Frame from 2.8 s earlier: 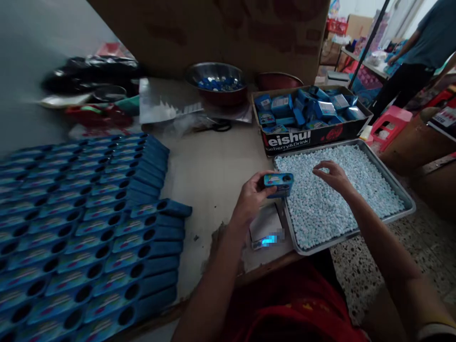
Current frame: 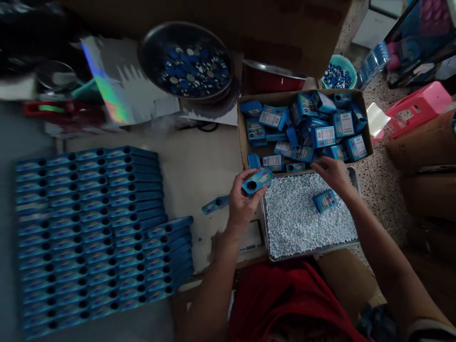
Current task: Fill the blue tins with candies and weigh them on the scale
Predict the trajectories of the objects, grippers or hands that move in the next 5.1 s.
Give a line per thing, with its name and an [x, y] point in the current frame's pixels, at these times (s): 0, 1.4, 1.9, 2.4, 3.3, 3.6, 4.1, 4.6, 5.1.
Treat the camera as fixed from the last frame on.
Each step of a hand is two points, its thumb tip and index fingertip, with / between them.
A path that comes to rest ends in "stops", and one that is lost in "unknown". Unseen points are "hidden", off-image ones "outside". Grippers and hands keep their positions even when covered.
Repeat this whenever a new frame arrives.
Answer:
blue candy tin: [256, 181] [280, 192] [280, 192] [287, 194] [286, 216] [284, 213] [273, 215] [280, 214] [280, 213]
left hand: [267, 187]/[257, 171] [290, 236]/[279, 224] [305, 215]/[301, 206] [284, 203]/[293, 185] [293, 216]/[288, 204] [289, 214]/[286, 205] [274, 216]/[272, 206] [283, 217]/[283, 208] [281, 216]/[282, 208]
right hand: [312, 166]/[313, 167] [346, 208]/[351, 206] [312, 220]/[314, 209] [319, 206]/[316, 206] [325, 205]/[310, 211] [317, 215]/[304, 221] [290, 209]/[293, 203] [311, 203]/[302, 213] [310, 217]/[294, 217]

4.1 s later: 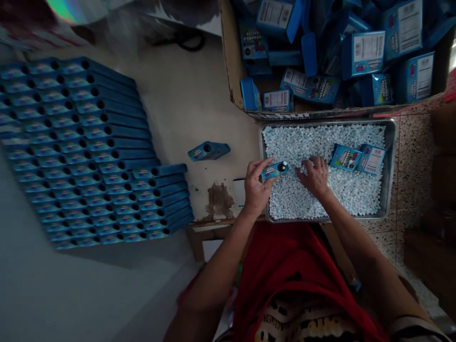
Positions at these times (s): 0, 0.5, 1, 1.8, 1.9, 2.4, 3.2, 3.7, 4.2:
blue candy tin: [274, 171] [283, 171] [283, 170] [281, 175] [281, 177] [284, 175] [267, 168] [281, 176] [284, 178]
left hand: [276, 173]/[273, 159] [287, 175]/[287, 164] [284, 173]/[286, 163] [281, 179]/[282, 168] [284, 181]/[285, 169] [285, 179]/[289, 168] [263, 173]/[263, 161] [278, 179]/[285, 169] [278, 182]/[287, 172]
right hand: [297, 169]/[301, 164] [330, 154]/[312, 169] [324, 176]/[300, 174] [316, 159]/[311, 169] [315, 158]/[306, 171] [324, 175]/[308, 167] [296, 171]/[300, 160] [298, 181]/[288, 182] [306, 174]/[300, 169]

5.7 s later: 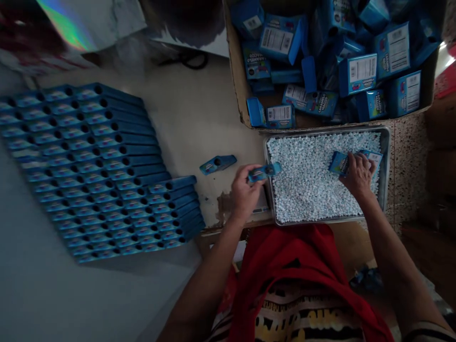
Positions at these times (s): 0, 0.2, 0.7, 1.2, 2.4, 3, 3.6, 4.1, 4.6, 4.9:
blue candy tin: [264, 172] [244, 169] stops
blue candy tin: [340, 163] [334, 164] [319, 181] [297, 181] [304, 181] [305, 182] [295, 178] [320, 176] [307, 185] [306, 182]
left hand: [262, 179]/[260, 168] [242, 174]/[238, 164] [294, 184]/[292, 171] [299, 187]/[293, 171] [300, 183]/[303, 174] [303, 184]/[308, 176] [303, 181]/[293, 170] [326, 178]/[319, 168] [307, 189]/[309, 180] [306, 185]/[306, 177]
right hand: [341, 175]/[348, 153] [329, 175]/[330, 166] [330, 174]/[313, 181] [331, 161]/[322, 166] [347, 163]/[342, 169] [353, 169]/[334, 178] [350, 189]/[347, 179] [341, 176]/[335, 174] [356, 178]/[344, 183] [356, 177]/[337, 181]

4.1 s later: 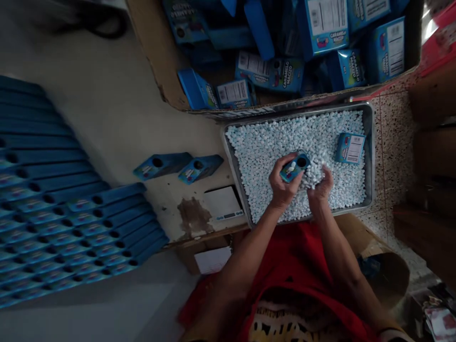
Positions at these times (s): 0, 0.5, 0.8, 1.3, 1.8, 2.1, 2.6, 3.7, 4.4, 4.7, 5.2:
blue candy tin: [294, 167] [280, 180] [279, 176] [269, 175] [251, 179] [254, 183] [258, 183] [177, 137] [171, 135] stops
blue candy tin: [351, 148] [351, 148] [351, 148] [351, 148] [351, 148] [351, 148] [351, 148] [351, 139] [252, 169] [302, 168] [288, 171]
left hand: [303, 170]/[295, 158] [282, 186]/[283, 174] [280, 180]/[279, 171] [270, 180]/[271, 171] [257, 184]/[251, 173] [261, 187]/[253, 177] [260, 186]/[256, 177] [183, 142]/[160, 130] [258, 172]/[246, 164] [308, 172]/[297, 163] [283, 176]/[289, 164]
right hand: [324, 166]/[318, 163] [333, 165]/[320, 174] [332, 164]/[308, 173] [330, 170]/[306, 178] [279, 164]/[285, 161] [298, 157]/[294, 160] [310, 150]/[300, 164] [352, 158]/[355, 142] [326, 166]/[332, 153] [317, 170]/[316, 161] [345, 159]/[332, 169]

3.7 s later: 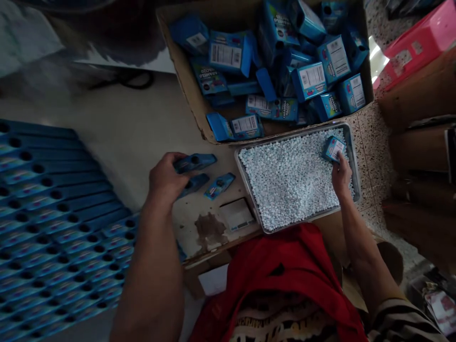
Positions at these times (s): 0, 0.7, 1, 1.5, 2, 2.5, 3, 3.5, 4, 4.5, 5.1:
blue candy tin: [334, 149] [260, 181] [300, 175] [291, 179] [288, 180] [284, 183] [277, 164] [305, 174] [286, 184] [282, 184] [271, 184]
left hand: [201, 166]/[181, 158] [266, 183]/[254, 178] [305, 179]/[295, 172] [286, 184]/[291, 174] [288, 184]/[290, 174] [290, 183]/[287, 176] [278, 167]/[271, 160] [309, 177]/[307, 168] [290, 187]/[286, 178] [288, 187]/[284, 178] [275, 187]/[270, 180]
right hand: [337, 163]/[338, 151] [318, 172]/[321, 161] [311, 176]/[310, 169] [331, 166]/[323, 174] [327, 165]/[313, 172] [321, 174]/[303, 179] [300, 151]/[304, 140] [313, 155]/[306, 159] [323, 162]/[317, 167] [329, 164]/[312, 170] [303, 191]/[298, 185]

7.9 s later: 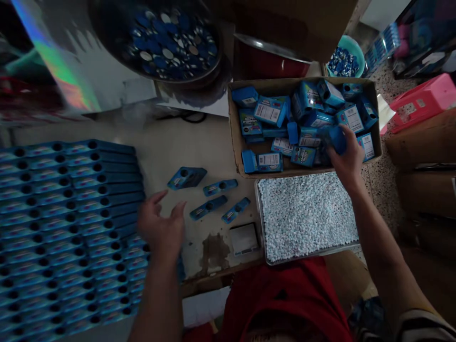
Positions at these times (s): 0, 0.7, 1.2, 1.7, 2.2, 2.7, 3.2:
blue candy tin: [336, 140] [281, 233] [283, 207] [294, 211] [298, 211] [308, 212] [300, 219]
left hand: [185, 199]/[167, 191] [288, 234]/[278, 225] [287, 205]/[281, 197] [300, 208]/[289, 194] [305, 208]/[294, 196] [315, 209]/[312, 206] [305, 224]/[304, 214]
right hand: [327, 146]/[336, 126] [291, 238]/[289, 235] [331, 207]/[343, 200] [314, 204]/[317, 197] [313, 200]/[311, 198] [319, 202]/[312, 203] unknown

